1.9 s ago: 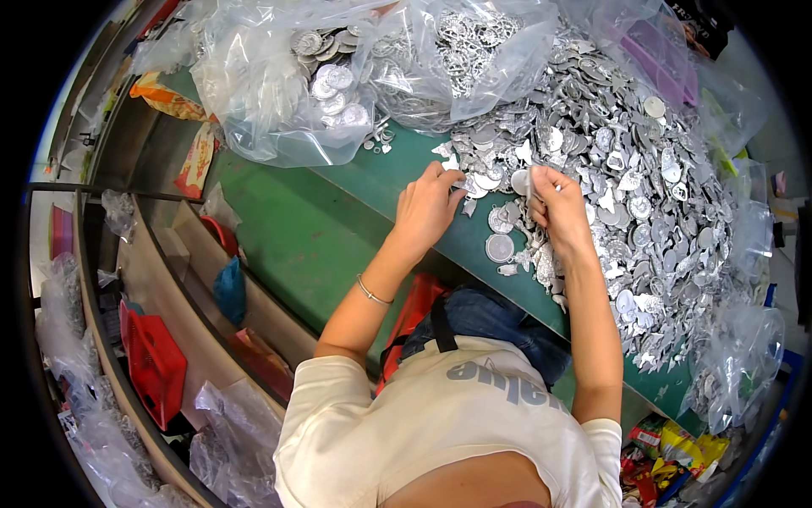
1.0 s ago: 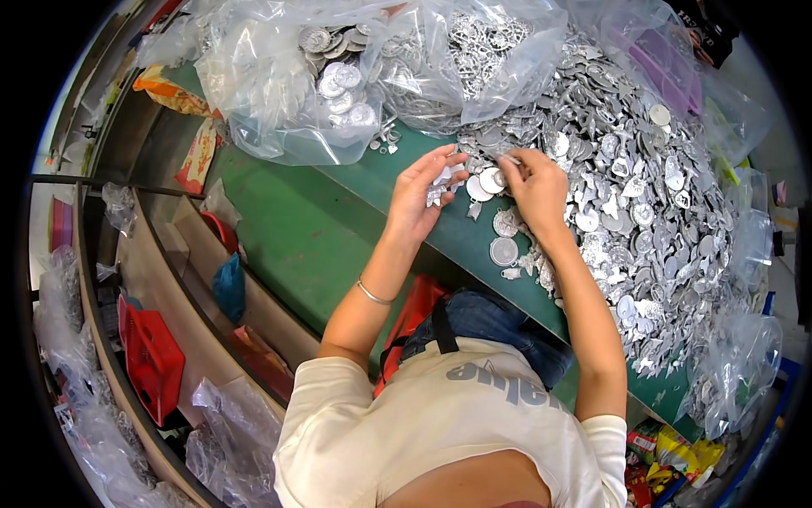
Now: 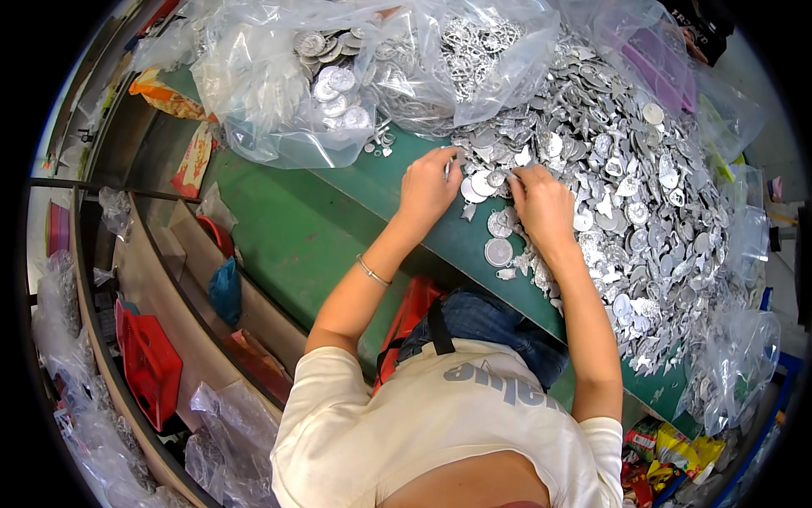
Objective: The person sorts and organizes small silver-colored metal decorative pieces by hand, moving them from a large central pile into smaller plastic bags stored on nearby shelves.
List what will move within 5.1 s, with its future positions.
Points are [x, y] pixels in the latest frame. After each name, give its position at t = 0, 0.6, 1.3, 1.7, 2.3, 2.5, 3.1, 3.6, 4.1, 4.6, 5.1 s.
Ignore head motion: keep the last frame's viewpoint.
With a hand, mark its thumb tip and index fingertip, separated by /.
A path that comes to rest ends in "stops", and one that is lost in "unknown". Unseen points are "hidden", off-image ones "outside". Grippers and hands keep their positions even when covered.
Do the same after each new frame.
handful of small silver metal pieces: [448, 168] [485, 222] [545, 234] [573, 238] [621, 57] [628, 57] hidden hidden hidden hidden hidden
handful of flat silver metal charms: hidden hidden hidden hidden hidden hidden hidden hidden hidden [589, 248] [564, 266]
left hand: [457, 162]/[457, 148] [495, 195]/[509, 182] [533, 198]/[554, 197] [557, 204]/[569, 208] [611, 35]/[623, 41] [624, 7]/[634, 8] [585, 289]/[607, 272] [564, 261]/[569, 244] [583, 284]/[594, 265] [590, 255]/[596, 242] [581, 269]/[582, 271]
right hand: [514, 180]/[520, 173] [562, 186]/[540, 188] [576, 227]/[554, 194] [640, 254]/[621, 222] [645, 292]/[637, 281] [650, 295]/[639, 287] [610, 307]/[624, 296] [595, 295]/[599, 292] [629, 288]/[636, 278] [639, 284]/[640, 283] [594, 275]/[609, 276]

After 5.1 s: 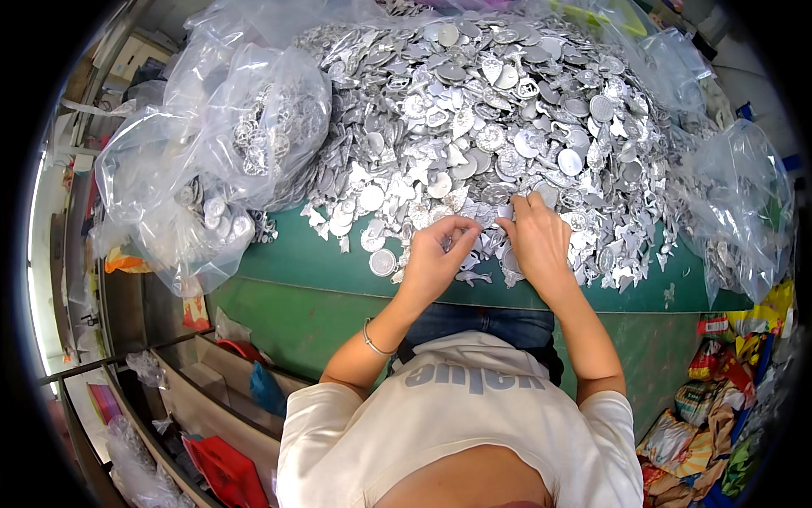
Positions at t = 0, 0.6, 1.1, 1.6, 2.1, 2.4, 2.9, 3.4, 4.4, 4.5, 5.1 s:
handful of flat silver metal charms: [450, 237] [473, 233] [475, 239] [479, 245] [491, 253] [494, 253] [488, 265] [478, 284] [484, 266] [483, 268] hidden
handful of flat silver metal charms: [553, 219] [544, 235] [545, 246] [563, 248] [558, 263] [556, 247] [564, 266] [570, 283] [536, 282] [536, 284] [589, 279]
left hand: [468, 231]/[476, 229] [500, 232]/[507, 219] [508, 233]/[511, 229] [510, 239]/[519, 228] [518, 257]/[523, 233] [507, 268]/[522, 208] [496, 278]/[513, 210] [497, 303]/[517, 223] [475, 257]/[535, 235] [474, 261]/[536, 239] [484, 226]/[498, 213]
right hand: [502, 223]/[519, 213] [540, 216]/[529, 221] [521, 247]/[520, 237] [541, 249]/[543, 242] [533, 259]/[537, 251] [552, 252]/[557, 246] [563, 268]/[569, 261] [555, 289]/[564, 277] [524, 286]/[530, 276] [520, 289]/[525, 278] [618, 222]/[606, 217]

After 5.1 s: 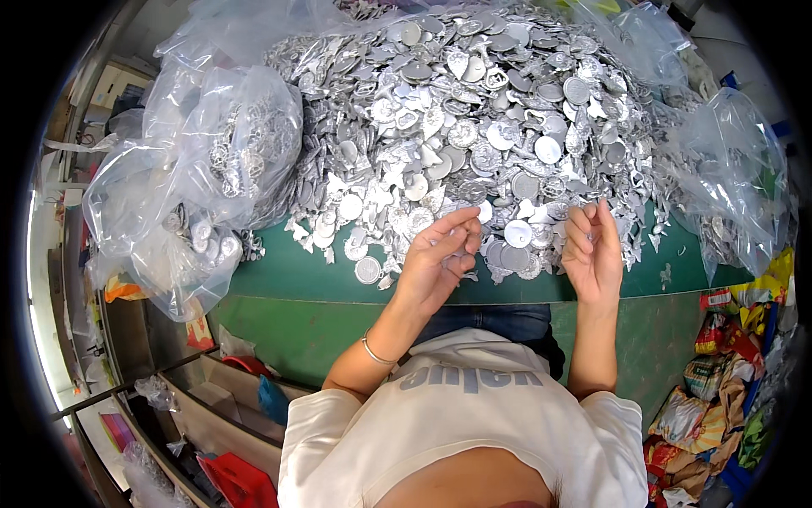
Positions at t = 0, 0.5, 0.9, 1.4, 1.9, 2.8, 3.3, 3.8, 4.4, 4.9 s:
handful of flat silver metal charms: hidden hidden hidden hidden hidden hidden hidden [604, 213] [602, 202] [599, 193]
handful of flat silver metal charms: [576, 269] [610, 262] [629, 257] [643, 267] [655, 277] hidden hidden [665, 261] [659, 268] [653, 274]
left hand: [463, 225]/[477, 211] [499, 218]/[501, 207] [537, 230]/[545, 205] [552, 240]/[562, 222] [584, 267]/[592, 242] [601, 241]/[601, 226] [614, 207]/[609, 212] [606, 224]/[606, 205] [594, 230]/[600, 210] [613, 205]/[609, 201]
right hand: [603, 207]/[589, 204] [573, 202]/[582, 194] [634, 227]/[623, 220] [612, 244]/[623, 227] [674, 262]/[661, 258] [675, 262]/[672, 257] [634, 255]/[644, 244] [663, 244]/[659, 244] [622, 257]/[632, 264] [655, 248]/[653, 254]

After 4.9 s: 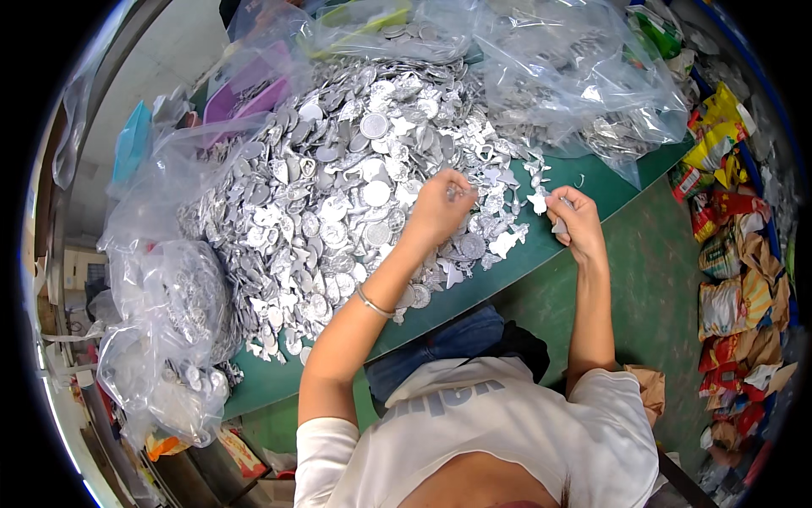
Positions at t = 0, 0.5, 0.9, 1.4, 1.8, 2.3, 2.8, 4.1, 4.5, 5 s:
handful of flat silver metal charms: [453, 192] [445, 216] [455, 214] [467, 211] [451, 234] hidden hidden hidden [478, 248] [481, 251]
handful of flat silver metal charms: [560, 224] [566, 205] [569, 200] [573, 195] [575, 191] hidden hidden hidden [552, 222] [534, 215]
left hand: [472, 193]/[468, 192] [448, 186]/[459, 190] [494, 237]/[479, 218] [477, 210]/[472, 207] [452, 189]/[469, 196] [474, 214]/[475, 202] [488, 211]/[473, 186] [500, 264]/[496, 238] [491, 230]/[492, 231] [489, 220]/[500, 230]
right hand: [547, 199]/[549, 206] [572, 173]/[569, 170] [538, 200]/[555, 194] [539, 191]/[548, 191] [580, 172]/[568, 177] [509, 211]/[511, 207] [510, 224]/[513, 216] [516, 248]/[522, 237] [527, 224]/[533, 226] [510, 212]/[511, 215]

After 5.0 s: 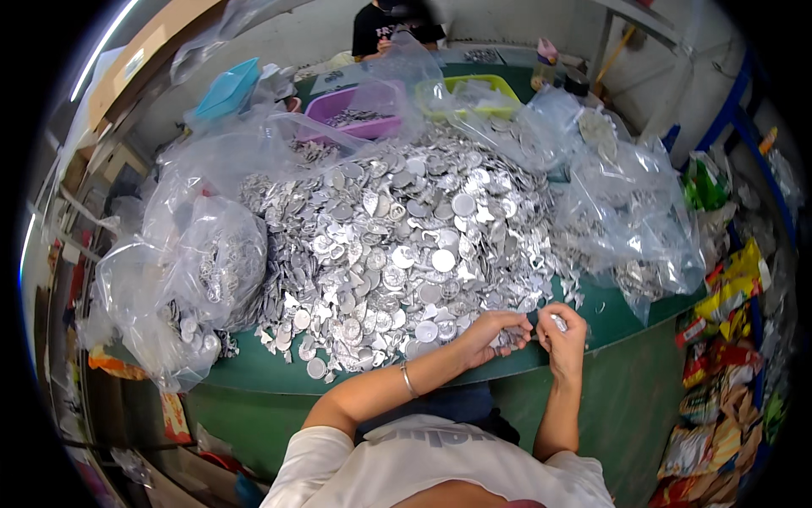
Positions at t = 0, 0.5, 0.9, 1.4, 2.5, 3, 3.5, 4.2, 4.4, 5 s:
handful of flat silver metal charms: [506, 338] [504, 320] [500, 305] [387, 217] hidden hidden hidden hidden hidden hidden
stack of round silver medallions: hidden hidden hidden hidden hidden [342, 329] [343, 332] [345, 309] [345, 302] [347, 279]
stack of round silver medallions: hidden hidden hidden hidden hidden [438, 286] hidden hidden hidden [491, 271]
left hand: [523, 315]/[527, 327] [503, 289]/[515, 298] [492, 274]/[501, 279] [377, 196]/[384, 197] [360, 341]/[346, 321] [332, 327]/[335, 319] [328, 318]/[345, 309] [381, 318]/[381, 299] [386, 279]/[384, 251] [335, 253]/[352, 255]
right hand: [541, 314]/[541, 317] [509, 304]/[511, 294] [487, 295]/[488, 282] [497, 290]/[491, 285] [406, 276]/[393, 254] [427, 292]/[427, 282] [409, 314]/[398, 302] [424, 273]/[425, 249] [430, 277]/[426, 256] [487, 248]/[474, 239]

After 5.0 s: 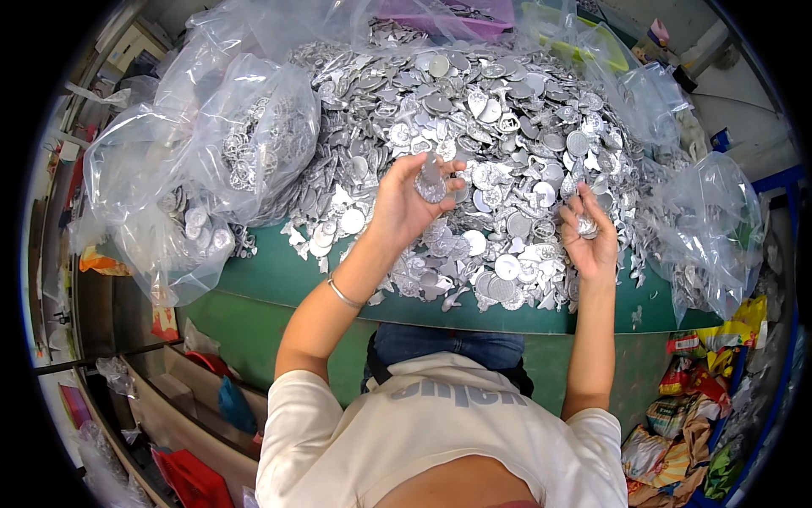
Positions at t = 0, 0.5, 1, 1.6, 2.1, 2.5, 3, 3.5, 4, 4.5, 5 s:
stack of round silver medallions: [430, 185] [434, 189] [438, 193] [429, 192] [421, 191] [414, 191] [420, 231] [414, 229] [413, 213] [413, 197] [384, 244]
stack of round silver medallions: [585, 224] [574, 202] [582, 227] [563, 219] [547, 212] [533, 207] [542, 195] [552, 184] [526, 197] [500, 210] [475, 223]
left hand: [423, 150]/[443, 158] [486, 191]/[475, 168] [448, 186]/[456, 159] [461, 213]/[465, 194] [476, 199]/[474, 190] [414, 155]/[434, 150] [429, 196]/[439, 196] [422, 202]/[428, 192] [446, 212]/[440, 186] [425, 185]/[423, 185] [385, 215]/[393, 207]
right hand: [589, 198]/[576, 183] [551, 193]/[558, 197] [560, 218]/[561, 208] [520, 207]/[518, 190] [531, 203]/[526, 194] [521, 200]/[517, 188] [462, 177]/[478, 167] [556, 151]/[540, 150] [490, 184]/[494, 167] [470, 194]/[482, 185] [461, 227]/[459, 210]

